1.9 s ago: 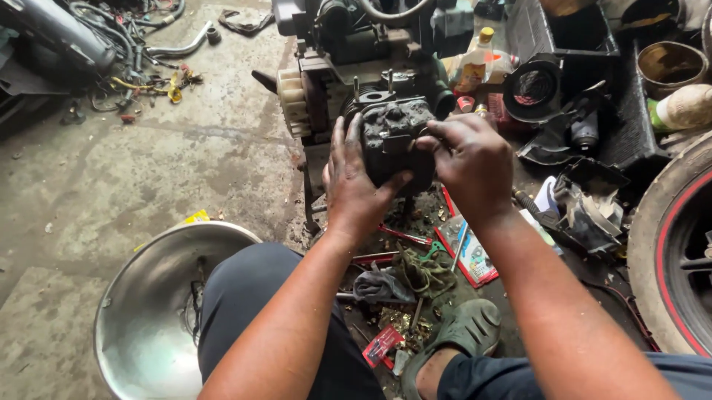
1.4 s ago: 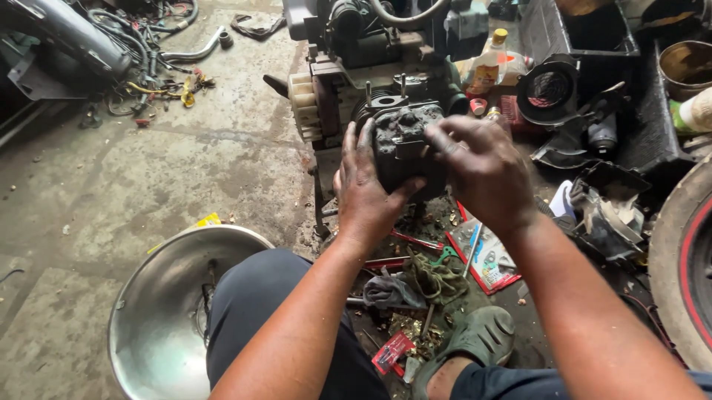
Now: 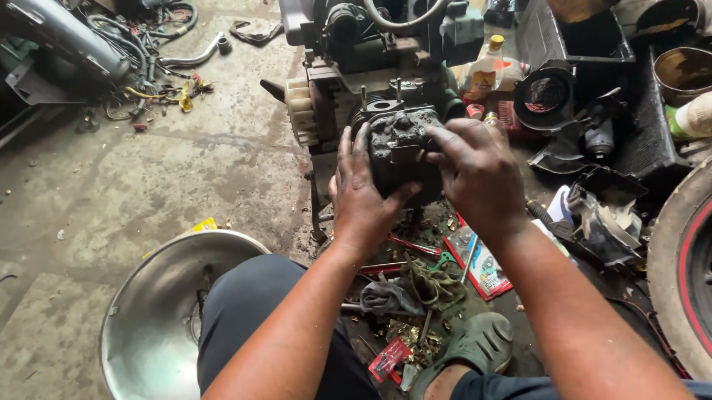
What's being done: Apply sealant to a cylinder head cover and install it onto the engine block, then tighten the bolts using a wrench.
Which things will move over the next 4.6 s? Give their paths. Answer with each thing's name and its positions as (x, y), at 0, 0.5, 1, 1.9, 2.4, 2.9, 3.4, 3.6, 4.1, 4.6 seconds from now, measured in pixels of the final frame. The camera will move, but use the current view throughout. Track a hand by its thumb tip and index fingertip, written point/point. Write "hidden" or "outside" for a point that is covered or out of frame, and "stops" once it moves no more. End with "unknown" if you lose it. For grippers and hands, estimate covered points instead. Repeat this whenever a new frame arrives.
right hand: (436, 157)/(431, 131) (439, 156)/(433, 129) (434, 158)/(430, 133) (431, 151)/(436, 131) (432, 152)/(439, 134) (428, 156)/(428, 135) (431, 156)/(426, 135) (430, 152)/(432, 129) (437, 156)/(427, 137) (430, 153)/(453, 148)

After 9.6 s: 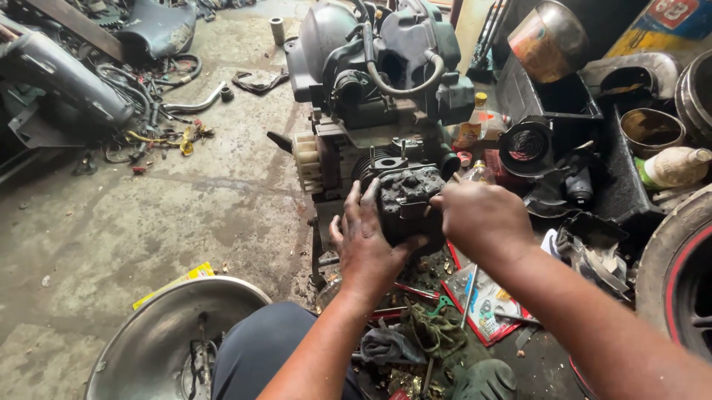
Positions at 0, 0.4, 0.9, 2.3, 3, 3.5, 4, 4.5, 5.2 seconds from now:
cylinder head cover bolt: hidden hidden hidden hidden (439, 202) (436, 205) (439, 199) (448, 203) (463, 210)
left hand: (426, 242)/(373, 181) (424, 244)/(372, 183) (424, 243)/(375, 183) (428, 242)/(375, 182) (427, 244)/(375, 183) (425, 244)/(375, 184) (428, 239)/(368, 180) (431, 244)/(358, 184) (424, 261)/(360, 196)
right hand: (445, 201)/(449, 210) (449, 207)/(455, 209) (437, 199)/(449, 206) (442, 203)/(451, 207) (437, 200)/(449, 210) (438, 204)/(447, 213) (435, 199)/(439, 213) (450, 208)/(454, 211) (439, 334)/(450, 314)

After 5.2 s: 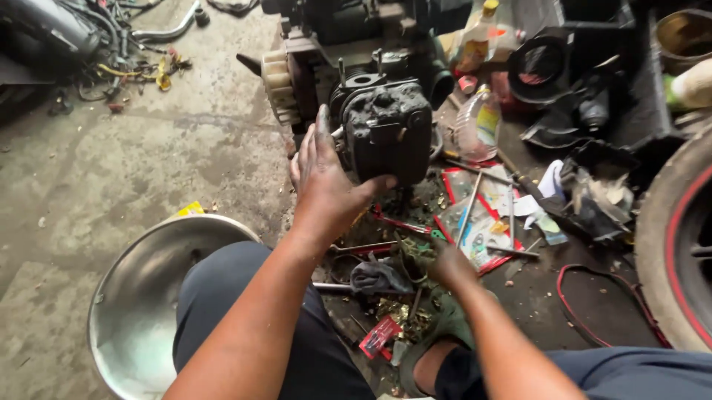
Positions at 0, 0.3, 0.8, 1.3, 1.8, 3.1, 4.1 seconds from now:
grey cloth rag: (379, 276) (379, 276) (379, 276) (394, 261) (467, 291) (426, 250) (433, 250)
left hand: (389, 184)/(312, 111) (363, 211)/(288, 138) (352, 260)/(315, 202) (366, 276)/(347, 241) (459, 276)/(428, 287) (402, 226)/(422, 236) (414, 230)/(432, 237)
right hand: (419, 257)/(433, 237) (442, 251)/(448, 248) (411, 254)/(418, 234) (396, 235)/(387, 240) (491, 255)/(476, 246) (439, 314)/(428, 291) (479, 274)/(433, 233)

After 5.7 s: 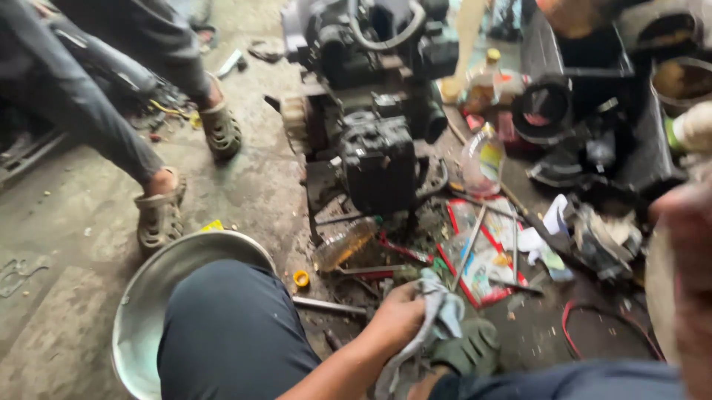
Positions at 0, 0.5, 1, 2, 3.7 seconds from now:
grey cloth rag: (434, 317) (469, 353) outside (351, 286) (117, 116)
left hand: (431, 291)/(438, 289) (459, 351)/(461, 355) outside/(418, 397) (350, 297)/(337, 275) (120, 117)/(133, 129)

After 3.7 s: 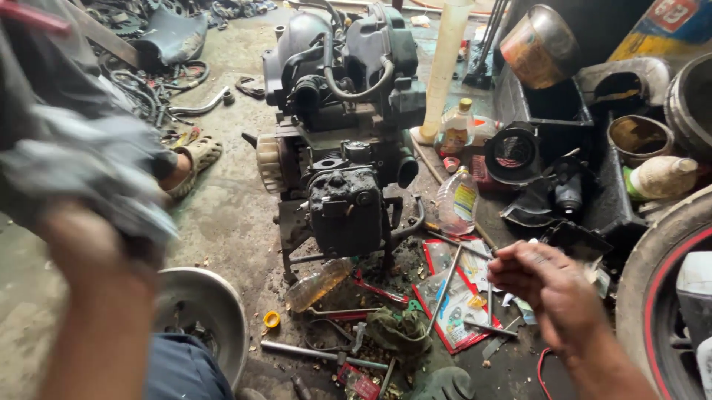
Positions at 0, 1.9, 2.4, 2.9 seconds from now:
grey cloth rag: (95, 178) hidden hidden (355, 288)

